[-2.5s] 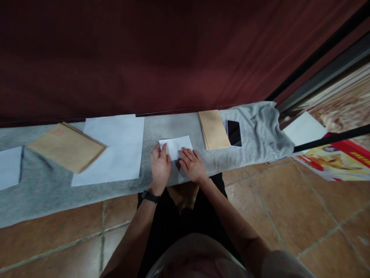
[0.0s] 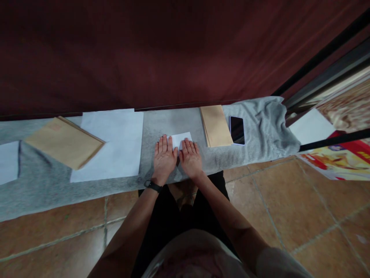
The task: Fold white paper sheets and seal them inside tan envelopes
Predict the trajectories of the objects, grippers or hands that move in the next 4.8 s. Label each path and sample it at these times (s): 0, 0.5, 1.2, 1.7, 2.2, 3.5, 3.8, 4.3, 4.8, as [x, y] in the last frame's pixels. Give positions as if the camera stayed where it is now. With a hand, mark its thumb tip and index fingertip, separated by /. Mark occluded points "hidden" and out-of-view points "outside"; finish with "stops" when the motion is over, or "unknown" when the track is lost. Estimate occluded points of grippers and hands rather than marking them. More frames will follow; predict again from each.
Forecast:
right hand: [180, 152]/[182, 142] [176, 147]/[175, 136] [176, 145]/[177, 134] [182, 147]/[185, 136] [190, 149]/[191, 140] [195, 151]/[193, 141] stops

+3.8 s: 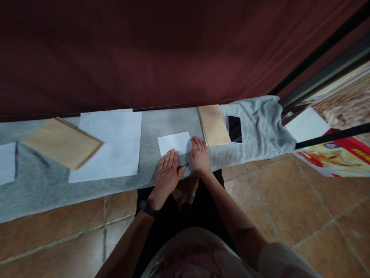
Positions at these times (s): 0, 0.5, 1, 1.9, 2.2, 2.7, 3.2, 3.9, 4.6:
left hand: [183, 167]/[178, 153] [175, 168]/[166, 154] [172, 164]/[163, 151] [188, 153]/[184, 141] [187, 152]/[184, 141] [181, 147]/[176, 136] [180, 145]/[176, 134] [173, 152]/[165, 140] [172, 155]/[164, 143]
right hand: [194, 150]/[191, 140] [194, 151]/[191, 140] [193, 151]/[191, 140] [193, 150]/[191, 140] [193, 150]/[191, 140] [193, 151]/[190, 140] [194, 151]/[191, 140] [180, 149]/[183, 138] [187, 143]/[189, 139]

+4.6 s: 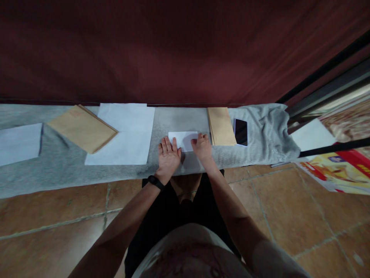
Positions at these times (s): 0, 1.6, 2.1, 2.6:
tan envelope: [82, 128] hidden hidden [160, 154]
right hand: [194, 140]/[197, 136] [198, 143]/[196, 139] [182, 150]/[180, 144] [182, 156]/[179, 156]

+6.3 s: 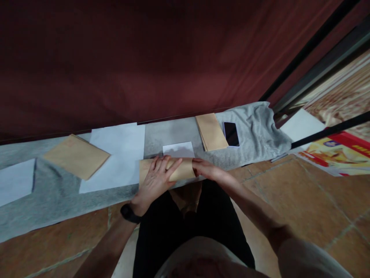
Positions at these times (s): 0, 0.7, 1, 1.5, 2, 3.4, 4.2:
folded white paper: [178, 151] [178, 152] [176, 153] [189, 141] [183, 156] [184, 153] [187, 153]
tan envelope: [166, 170] [144, 174] [144, 174] [144, 173] [146, 175] [161, 167] [165, 165]
left hand: [174, 178]/[180, 159] [161, 177]/[149, 157] [160, 177]/[148, 157] [161, 177]/[147, 158] [163, 180]/[150, 158] [175, 176]/[164, 151] [177, 175]/[171, 152]
right hand: [184, 163]/[181, 163] [186, 157]/[194, 151] [187, 157]/[190, 151] [201, 148]/[199, 146] [200, 156]/[198, 160] [185, 158]/[186, 164] [188, 159]/[189, 158]

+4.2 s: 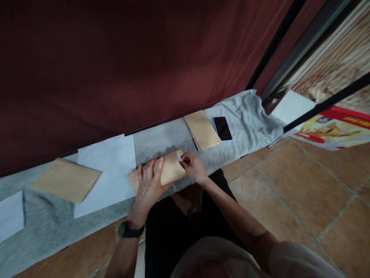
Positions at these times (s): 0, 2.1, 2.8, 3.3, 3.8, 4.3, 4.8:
tan envelope: [158, 173] hidden [165, 149] stops
right hand: [181, 163]/[182, 162] [187, 159]/[183, 153] [178, 165]/[173, 160] [178, 165]/[174, 160] [178, 165]/[174, 160] [181, 161]/[176, 157] [183, 160]/[177, 156]

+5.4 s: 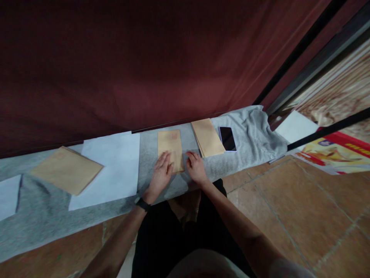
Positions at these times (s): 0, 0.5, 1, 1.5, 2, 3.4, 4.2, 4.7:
tan envelope: [170, 151] [170, 153] [171, 143] [168, 143] [171, 152] stops
left hand: [172, 165]/[172, 154] [163, 158]/[160, 149] [159, 152]/[159, 150] [163, 158]/[160, 151] [164, 165]/[161, 155] [181, 174]/[183, 161] [174, 176]/[179, 170] [172, 174]/[175, 165]
right hand: [188, 160]/[184, 154] [181, 152]/[180, 150] [181, 148]/[180, 144] [180, 157]/[178, 155] [185, 160]/[180, 154] [186, 165]/[180, 160] [173, 151]/[169, 143] [176, 165]/[172, 156]

